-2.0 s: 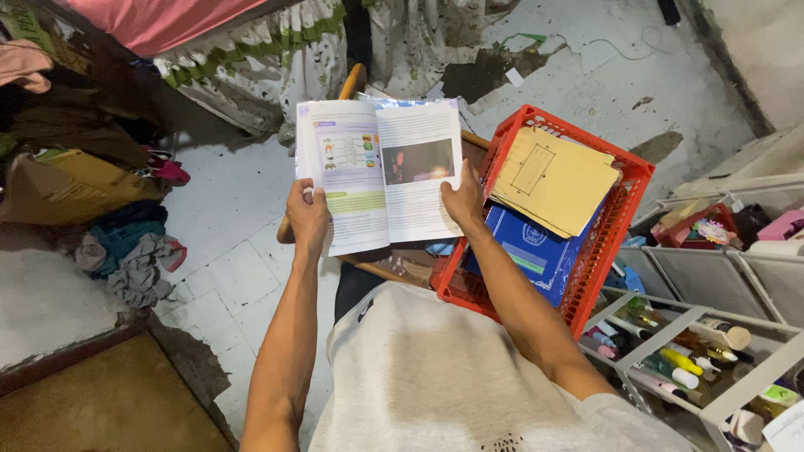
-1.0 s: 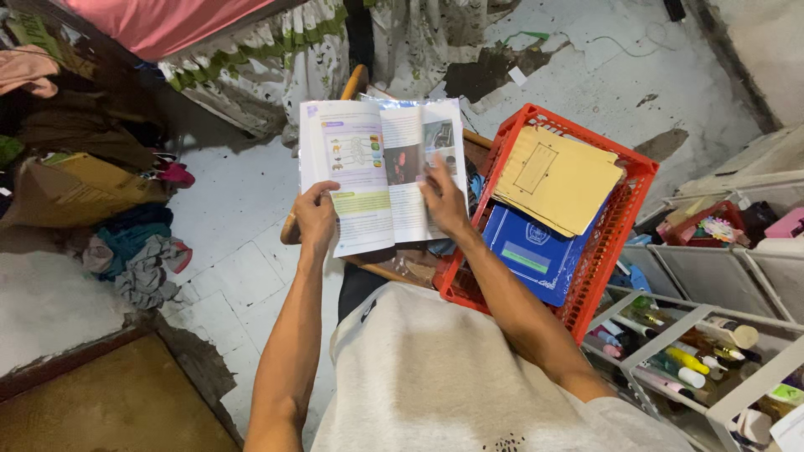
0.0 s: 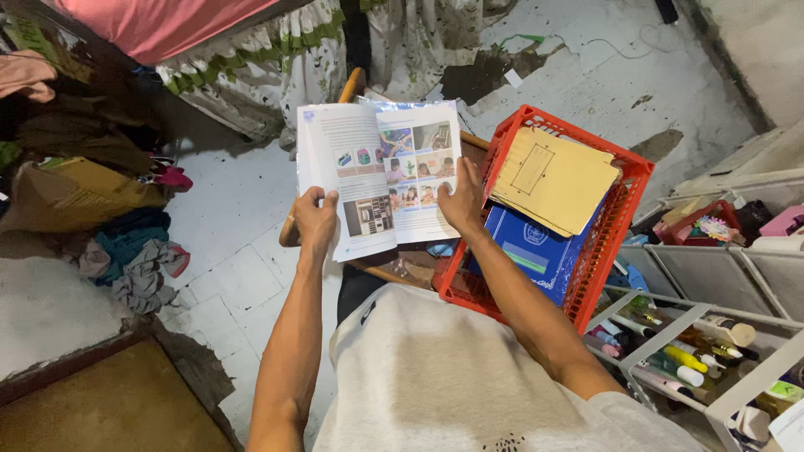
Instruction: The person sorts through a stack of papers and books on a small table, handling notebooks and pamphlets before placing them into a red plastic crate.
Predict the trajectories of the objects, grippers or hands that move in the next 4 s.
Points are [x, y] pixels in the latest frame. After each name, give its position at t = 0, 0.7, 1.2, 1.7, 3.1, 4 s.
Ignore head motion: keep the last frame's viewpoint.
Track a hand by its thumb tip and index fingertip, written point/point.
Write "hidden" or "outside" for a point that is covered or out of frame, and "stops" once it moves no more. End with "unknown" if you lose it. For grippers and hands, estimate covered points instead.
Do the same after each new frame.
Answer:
left hand: [334, 191]/[330, 199] [334, 191]/[329, 198] [328, 191]/[327, 188] [324, 195]/[308, 166] [316, 186]/[320, 190] [315, 185]/[319, 188]
right hand: [444, 187]/[461, 157] [442, 185]/[464, 159] [442, 182]/[459, 153] [437, 187]/[441, 173] [440, 197]/[458, 169] [444, 194]/[459, 164]

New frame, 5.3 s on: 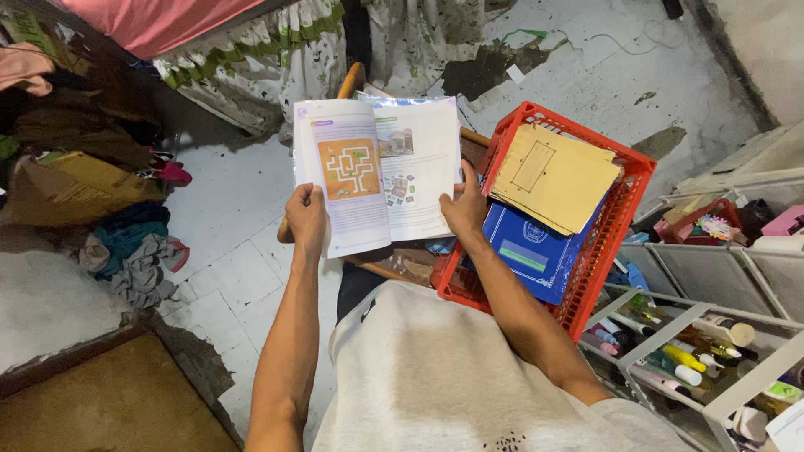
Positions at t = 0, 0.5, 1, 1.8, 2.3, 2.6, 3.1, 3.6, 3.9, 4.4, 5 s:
left hand: [316, 188]/[320, 189] [317, 188]/[321, 187] [320, 187]/[320, 184] [322, 190]/[326, 189] [319, 195]/[314, 193] [323, 202]/[313, 192] [345, 204]/[349, 194] [357, 204]/[353, 195] [329, 210]/[327, 205] [323, 211]/[321, 207] [326, 210]/[318, 204]
right hand: [443, 195]/[465, 161] [355, 210]/[356, 176] [340, 214]/[334, 189] [368, 201]/[370, 182] [435, 191]/[454, 163] [437, 193]/[455, 165] [419, 196]/[435, 164] [373, 232]/[368, 210] [419, 200]/[417, 182] [441, 196]/[455, 170] [446, 193]/[464, 164]

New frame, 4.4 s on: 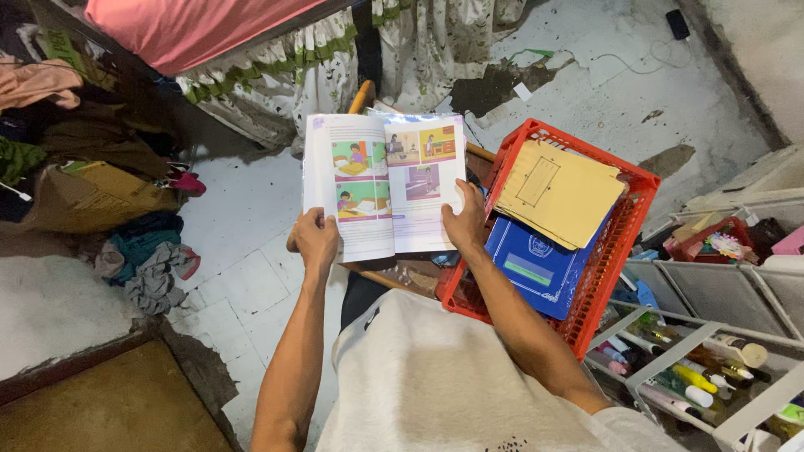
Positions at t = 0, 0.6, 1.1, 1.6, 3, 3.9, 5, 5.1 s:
blue illustrated coding textbook: [387, 185] [388, 182] [387, 187] [404, 186] [444, 188] [586, 282] [543, 272] [545, 273]
left hand: [330, 218]/[328, 214] [332, 217]/[325, 212] [330, 221]/[322, 216] [361, 218]/[353, 216] [402, 229]/[393, 200] [467, 243]/[476, 231] [453, 246]/[463, 239] [451, 244]/[462, 238]
right hand: [446, 206]/[459, 181] [451, 203]/[468, 176] [451, 208]/[471, 181] [444, 202]/[446, 191] [480, 228]/[487, 191] [591, 309]/[600, 293] [515, 292]/[506, 287] [514, 292]/[503, 287]

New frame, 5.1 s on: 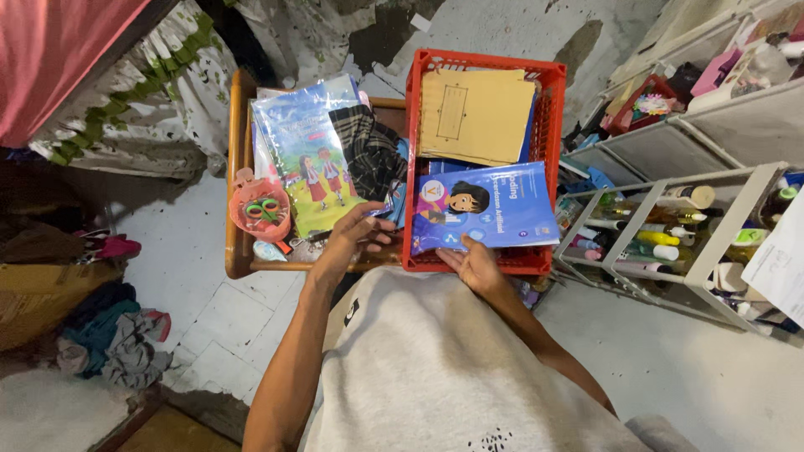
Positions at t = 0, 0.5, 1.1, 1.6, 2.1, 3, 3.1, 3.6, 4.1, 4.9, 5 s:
blue illustrated coding textbook: [485, 207] [481, 215] [490, 220] [512, 220] [509, 202] [511, 152] [512, 145] [513, 174] [499, 123] [478, 153] [479, 153]
left hand: [371, 218]/[382, 208] [367, 219]/[377, 209] [369, 220]/[377, 206] [465, 228]/[465, 179] [476, 230]/[485, 203] [467, 194]/[464, 157] [452, 192]/[452, 173] [398, 215]/[403, 196] [363, 223]/[367, 208] [338, 226]/[340, 218] [328, 226]/[327, 218]
right hand: [463, 237]/[453, 235] [516, 203]/[529, 185] [523, 182]/[520, 159] [554, 198]/[522, 188] [511, 204]/[495, 189] [538, 213]/[520, 180] [532, 198]/[525, 178] [537, 203]/[542, 189] [523, 149]/[526, 133] [500, 173]/[503, 161] [498, 172]/[506, 163]

